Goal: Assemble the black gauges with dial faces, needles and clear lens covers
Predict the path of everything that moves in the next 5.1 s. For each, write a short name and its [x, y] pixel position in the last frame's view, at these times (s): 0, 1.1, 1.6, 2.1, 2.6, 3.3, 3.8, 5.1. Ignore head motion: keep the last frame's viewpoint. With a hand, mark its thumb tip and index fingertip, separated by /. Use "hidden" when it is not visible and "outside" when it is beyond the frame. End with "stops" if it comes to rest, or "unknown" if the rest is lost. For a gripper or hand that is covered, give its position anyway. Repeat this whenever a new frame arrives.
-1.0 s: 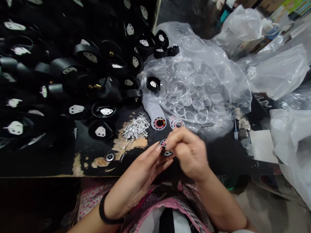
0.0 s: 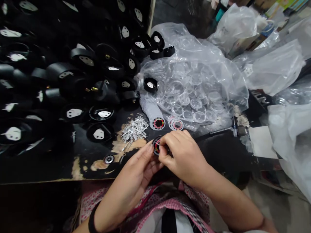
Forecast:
black gauge with dial and needle: [157, 146] [159, 151] [150, 160] [73, 206] hidden hidden hidden hidden
black gauge housing: [99, 133] [99, 133] [99, 133] [99, 133] [94, 136] [124, 144] [125, 147] [131, 166]
round printed dial face: hidden hidden hidden hidden [159, 123] [156, 127] [154, 134] [131, 170]
left hand: [155, 144]/[160, 143] [166, 152]/[165, 138] [157, 160]/[158, 147] [90, 204]/[88, 183] [98, 133]/[93, 126] [111, 142]/[121, 135] [108, 138]/[132, 136] [135, 171]/[136, 157]
right hand: [161, 145]/[160, 149] [163, 131]/[163, 144] [149, 137]/[156, 149] [161, 138]/[158, 146] [157, 128]/[157, 117] [155, 131]/[156, 120] [158, 130]/[154, 130] [140, 163]/[138, 160]

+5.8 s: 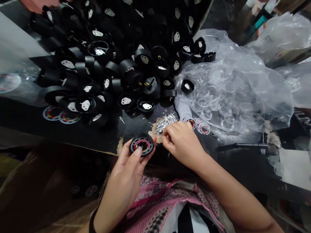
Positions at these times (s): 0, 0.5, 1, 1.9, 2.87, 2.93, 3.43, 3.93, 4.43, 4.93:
slim metal press tool: [245, 146] [245, 146] [245, 146] [245, 146] [213, 153] [230, 159] [263, 146] [273, 148] stops
black gauge housing: [142, 146] [157, 137] [175, 136] hidden [202, 150] [202, 149] [204, 150] [201, 145] [197, 144] [192, 149]
round printed dial face: [142, 146] [154, 137] [173, 139] hidden [198, 150] [198, 149] [199, 149] [192, 145] [189, 145] [184, 148]
small white gauge needle: hidden [171, 140] [175, 141] hidden [198, 150] [198, 148] [198, 149] [192, 144] [188, 146] [184, 147]
left hand: [141, 143]/[143, 136] [153, 136]/[158, 130] [175, 141]/[174, 130] unknown
right hand: [163, 135]/[164, 137] [172, 139]/[175, 143] [180, 139]/[179, 145] [221, 145]/[222, 152] [227, 158]/[223, 171] [218, 160]/[215, 171] [275, 143]/[271, 140] [219, 148]/[212, 145] [193, 145]/[191, 149] [224, 125]/[226, 118]

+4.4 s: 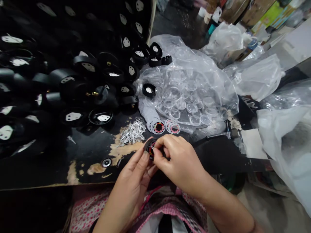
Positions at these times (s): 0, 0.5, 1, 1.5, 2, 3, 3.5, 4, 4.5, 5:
black gauge housing: [151, 149] [148, 154] [151, 153] [153, 151] [160, 141] [53, 210] hidden hidden hidden hidden
black gauge housing: [22, 147] [22, 147] [22, 147] [22, 147] [22, 147] [22, 147] [14, 154] [125, 161] [126, 160] [117, 151]
round printed dial face: hidden hidden hidden hidden hidden [158, 128] [158, 128] [158, 128] [157, 126] [147, 138]
clear round lens cover: hidden [194, 119] [192, 124] [193, 120] [160, 140] [55, 212] hidden hidden hidden hidden
clear round lens cover: hidden hidden hidden hidden [175, 161] [179, 161] [198, 123] hidden hidden hidden
left hand: [151, 149]/[153, 143] [151, 151]/[151, 146] [149, 148]/[153, 146] [143, 145]/[153, 145] [157, 135]/[165, 133] [79, 203]/[79, 185] [34, 157]/[30, 141] [127, 170]/[125, 152] [121, 154]/[128, 153] [99, 147]/[121, 140]
right hand: [157, 150]/[155, 153] [192, 122]/[193, 114] [190, 128]/[187, 117] [193, 120]/[191, 113] [166, 138]/[156, 130] [177, 163]/[176, 147] [192, 128]/[194, 113] [128, 157]/[129, 152] [160, 126]/[161, 126] [144, 144]/[143, 138]

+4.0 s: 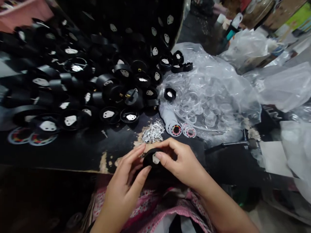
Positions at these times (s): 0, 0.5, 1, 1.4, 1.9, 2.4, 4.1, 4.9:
slim metal press tool: [232, 145] [232, 145] [232, 145] [232, 145] [232, 145] [232, 145] [232, 145] [219, 148]
black gauge housing: [153, 159] [154, 157] [150, 148] [156, 147] [159, 153] [120, 163] [154, 146] [165, 150]
round printed dial face: [175, 130] [176, 129] [169, 139] [160, 148] [158, 154] [121, 163] [157, 149] [160, 150]
left hand: [150, 166]/[149, 150] [147, 152]/[152, 151] [134, 143]/[149, 139] [151, 145]/[157, 138] [162, 155]/[162, 143] [123, 160]/[121, 153] [157, 150]/[156, 141] [163, 150]/[164, 144]
right hand: [154, 155]/[153, 150] [178, 129]/[179, 129] [166, 144]/[165, 138] [167, 144]/[166, 143] [164, 150]/[169, 146] [147, 147]/[146, 148] [162, 148]/[162, 152] [227, 143]/[223, 145]

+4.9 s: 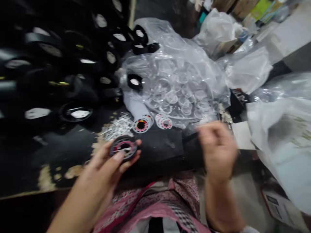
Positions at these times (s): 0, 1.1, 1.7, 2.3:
slim metal press tool: [193, 135] [176, 152] [197, 138] [208, 131]
black gauge housing: [123, 149] [151, 147] [150, 149] [145, 145]
round printed dial face: [123, 149] [151, 147] [150, 149] [145, 145]
small white gauge needle: [124, 150] [150, 147] [147, 146] [145, 145]
left hand: [126, 148]/[131, 141] [146, 145]/[154, 144] [147, 147]/[154, 144] [136, 143]/[146, 140]
right hand: [195, 129]/[193, 132] [158, 150]/[166, 172] [155, 141]/[149, 152] [213, 124]/[208, 120]

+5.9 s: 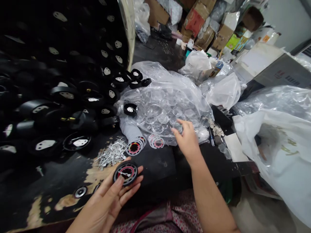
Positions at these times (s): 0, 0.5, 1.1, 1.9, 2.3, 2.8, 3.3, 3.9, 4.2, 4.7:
black gauge housing: hidden [123, 172] [120, 189] hidden hidden hidden hidden hidden hidden hidden
black gauge housing: [78, 142] [78, 142] [78, 142] [80, 145] [103, 198] [99, 184] [108, 180] [118, 175] [119, 178] [88, 199]
round printed dial face: [133, 148] [133, 148] [133, 148] [133, 148] [133, 148] [139, 146] [126, 173] [113, 180] [115, 185] [83, 203]
clear round lens cover: [177, 127] [136, 165] [120, 191] hidden hidden hidden hidden hidden hidden hidden
right hand: [169, 133]/[168, 129] [144, 158]/[137, 148] [121, 163]/[126, 180] [114, 184]/[115, 191] [125, 171]/[111, 170] [139, 143]/[138, 143] [124, 159]/[120, 162] [116, 173]/[109, 171] [117, 177]/[122, 171] [107, 172]/[107, 175]

